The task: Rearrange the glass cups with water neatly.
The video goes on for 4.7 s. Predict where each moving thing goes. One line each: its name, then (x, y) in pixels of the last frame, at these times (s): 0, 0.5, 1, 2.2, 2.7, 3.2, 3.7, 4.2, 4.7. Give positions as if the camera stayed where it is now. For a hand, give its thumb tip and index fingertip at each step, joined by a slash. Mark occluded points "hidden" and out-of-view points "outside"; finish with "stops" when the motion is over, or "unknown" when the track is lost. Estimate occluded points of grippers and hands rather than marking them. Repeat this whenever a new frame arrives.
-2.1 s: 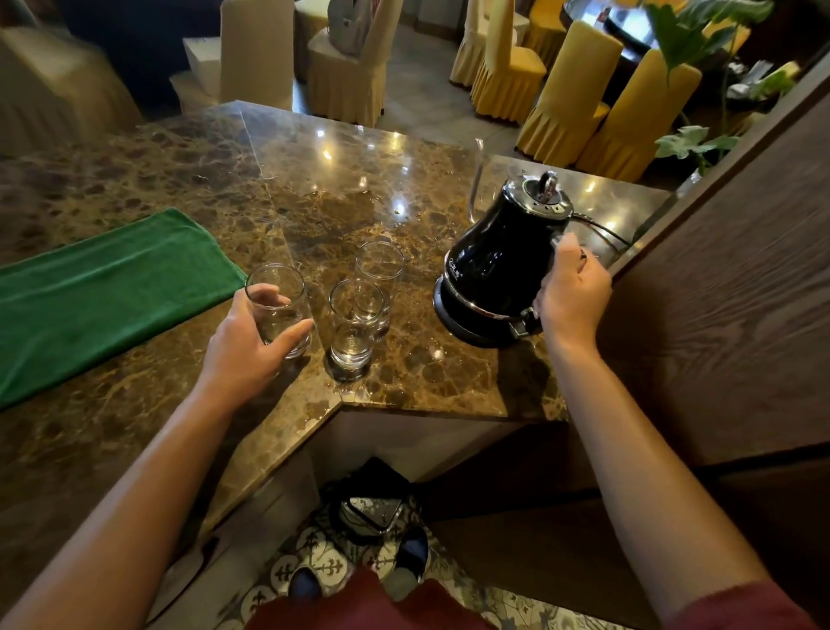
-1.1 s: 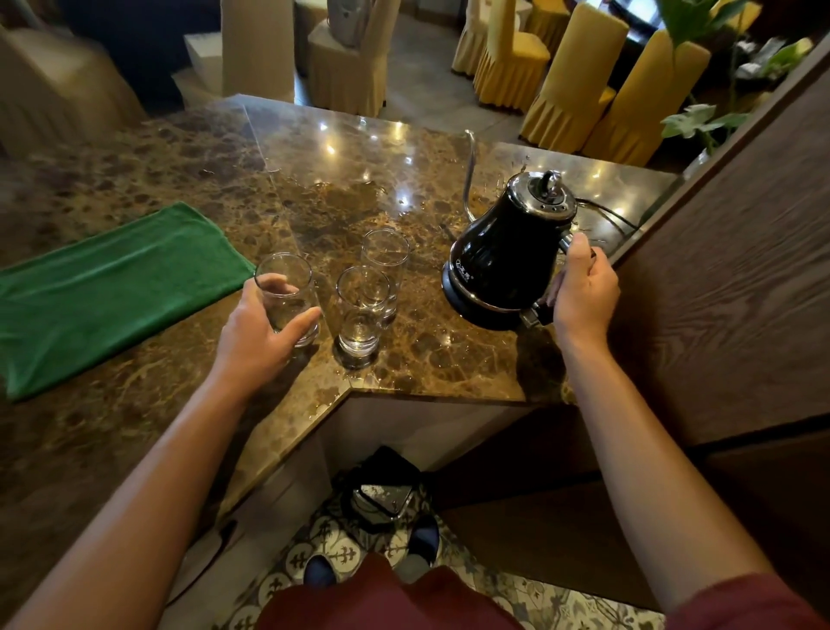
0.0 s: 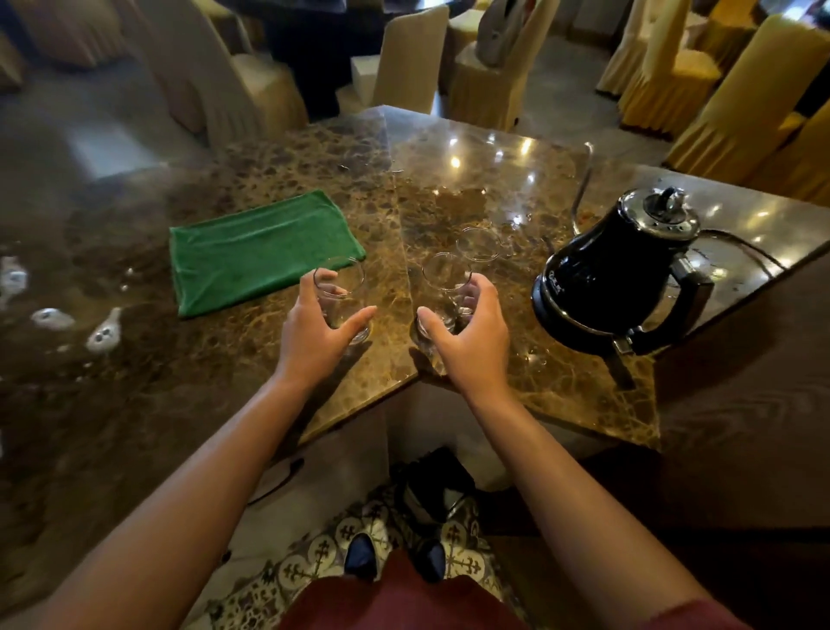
clear glass cup: (344, 301) (350, 308) (349, 255) (386, 188) stops
clear glass cup: (441, 305) (431, 308) (418, 240) (442, 196) stops
clear glass cup: (480, 262) (480, 262) (480, 262) (480, 262) (480, 262) (480, 262) (480, 262) (481, 240) (501, 195)
left hand: (375, 311)/(334, 277) (384, 316)/(341, 286) (386, 260)/(348, 227) (406, 197)/(383, 168) (392, 194)/(357, 163) (381, 239)/(356, 207) (462, 267)/(450, 228) (477, 237)/(468, 199) (502, 190)/(482, 159)
right hand: (421, 308)/(468, 273) (410, 316)/(443, 284) (399, 249)/(431, 213) (432, 207)/(450, 183) (460, 184)/(478, 176) (514, 243)/(526, 216) (483, 273)/(503, 234) (494, 242)/(510, 208) (515, 190)/(528, 163)

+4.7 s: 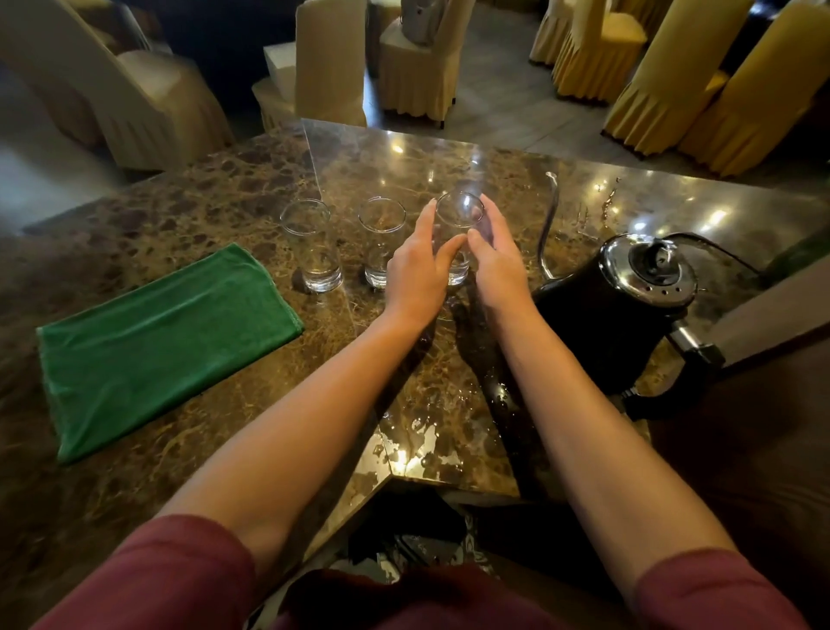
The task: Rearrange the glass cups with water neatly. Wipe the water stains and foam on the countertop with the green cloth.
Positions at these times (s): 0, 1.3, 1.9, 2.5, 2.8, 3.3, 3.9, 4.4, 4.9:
green cloth: (166, 347) (166, 347) (166, 347) (159, 350) (148, 375) (5, 555) outside outside outside
left hand: (457, 234)/(428, 197) (294, 359)/(268, 318) (92, 358)/(54, 320) (116, 355)/(67, 320) (82, 365)/(72, 364) outside outside outside outside
right hand: (472, 235)/(482, 198) (388, 349)/(394, 276) (178, 322)/(192, 260) (197, 319)/(211, 275) (194, 337)/(220, 315) outside outside outside outside

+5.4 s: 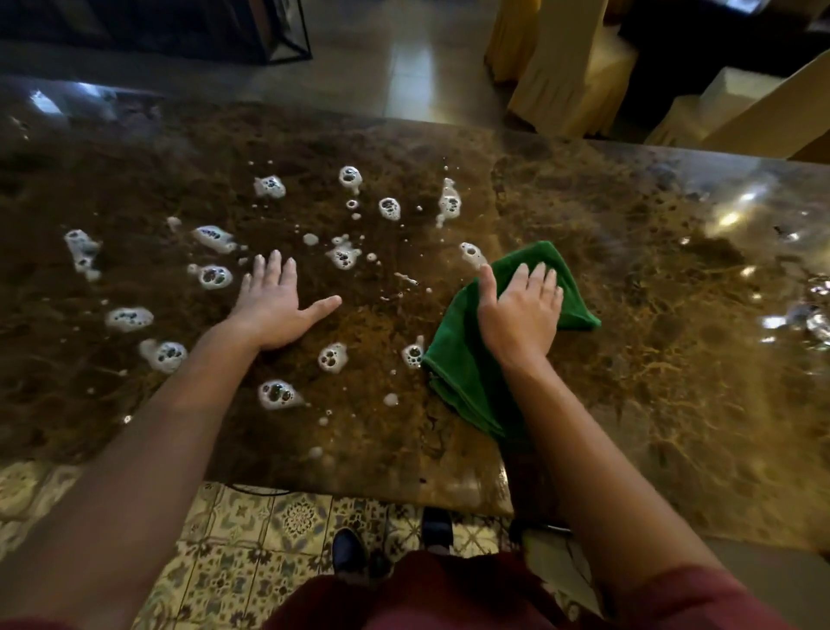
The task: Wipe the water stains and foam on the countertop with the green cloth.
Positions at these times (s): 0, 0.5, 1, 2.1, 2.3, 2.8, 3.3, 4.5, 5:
green cloth: (503, 338) (435, 311) (456, 258) (402, 265) (398, 340) (464, 241) (398, 317) (464, 275) (433, 388)
left hand: (336, 301)/(286, 259) (321, 301)/(287, 259) (328, 316)/(289, 260) (320, 309)/(290, 262) (319, 308)/(288, 262) (317, 307)/(290, 262) (319, 308)/(290, 262) (315, 307)/(288, 261) (312, 310)/(289, 261)
right hand: (489, 267)/(530, 266) (396, 281)/(407, 251) (424, 222)/(451, 203) (362, 234)/(377, 214) (350, 313)/(371, 278) (433, 214)/(448, 190) (366, 310)/(354, 280) (432, 249)/(461, 229) (399, 357)/(435, 319)

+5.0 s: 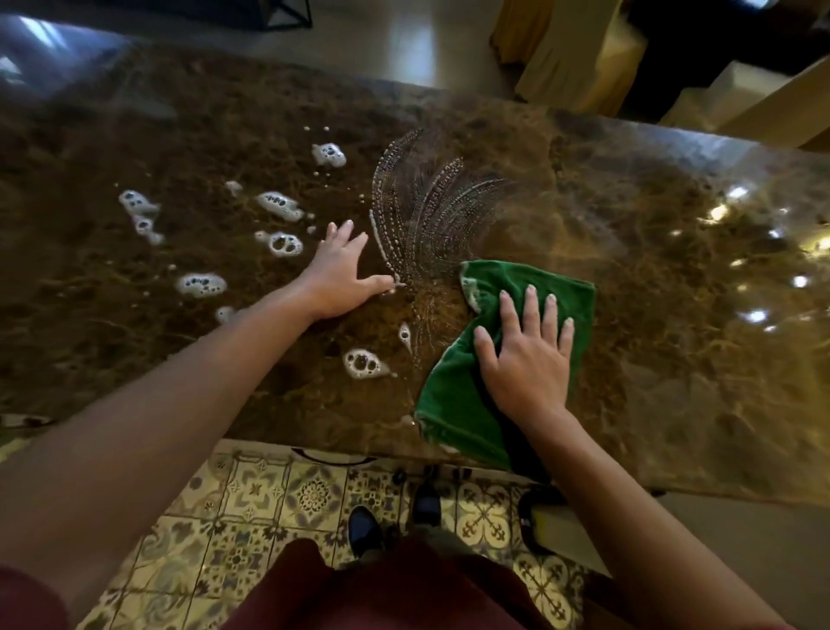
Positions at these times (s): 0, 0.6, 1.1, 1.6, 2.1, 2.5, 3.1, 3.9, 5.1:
green cloth: (508, 361) (424, 264) (415, 233) (405, 333) (391, 164) (300, 314) (255, 260) (230, 279) (188, 212)
left hand: (393, 281)/(362, 231) (244, 375)/(154, 329) (244, 374)/(155, 326) (118, 266)/(60, 244) (128, 273)/(73, 249) (124, 275)/(71, 248) (122, 274)/(70, 249) (121, 273)/(68, 248) (115, 268)/(64, 242)
right hand: (482, 330)/(508, 295) (389, 251)/(406, 220) (384, 212)/(401, 185) (382, 309)/(392, 272) (366, 149)/(373, 132) (283, 309)/(264, 278) (209, 252)/(218, 218) (187, 284)/(195, 244) (148, 190)/(137, 172)

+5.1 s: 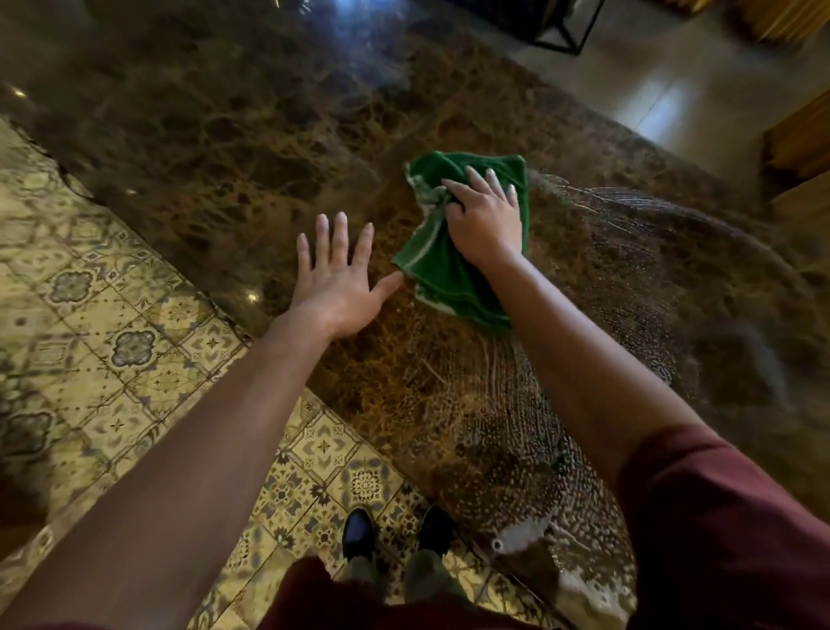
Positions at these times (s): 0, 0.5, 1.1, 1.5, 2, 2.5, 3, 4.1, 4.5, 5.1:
green cloth: (467, 236) (528, 409) (489, 380) (535, 473) (729, 561) outside outside outside (572, 517) (484, 447)
left hand: (398, 270)/(365, 222) (380, 264)/(362, 223) (380, 264)/(360, 222) (445, 279)/(437, 256) outside/(811, 413) outside outside (382, 348)/(357, 295) (380, 346)/(357, 297) (317, 287)/(296, 242)
right hand: (452, 206)/(445, 182) (513, 386)/(512, 341) (456, 361)/(468, 310) (568, 391)/(566, 378) outside outside outside outside/(771, 598) (518, 496)/(570, 459) (478, 480)/(467, 413)

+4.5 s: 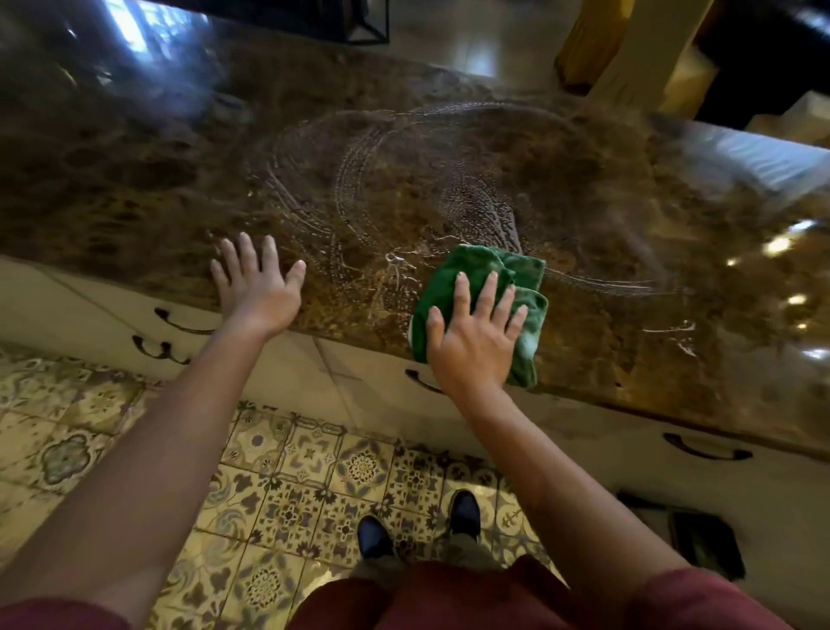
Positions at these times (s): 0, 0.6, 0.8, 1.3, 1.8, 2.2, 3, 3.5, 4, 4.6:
green cloth: (477, 312) (399, 290) (370, 286) (285, 204) (271, 184) (308, 144) (338, 137) (269, 126) (405, 118) (454, 171)
left hand: (297, 263)/(264, 239) (226, 240)/(193, 216) (226, 239)/(190, 216) (215, 231)/(182, 214) (210, 220)/(184, 202) (234, 202)/(198, 187) (231, 178)/(209, 166) (224, 178)/(198, 162) (232, 183)/(211, 172) (246, 183)/(219, 170)
right hand: (435, 311)/(464, 281) (404, 313)/(379, 274) (348, 313)/(317, 282) (237, 209)/(240, 177) (242, 195)/(216, 187) (275, 124)/(275, 108) (306, 137)/(306, 112) (238, 113)/(230, 103) (386, 99)/(411, 89) (438, 154)/(456, 139)

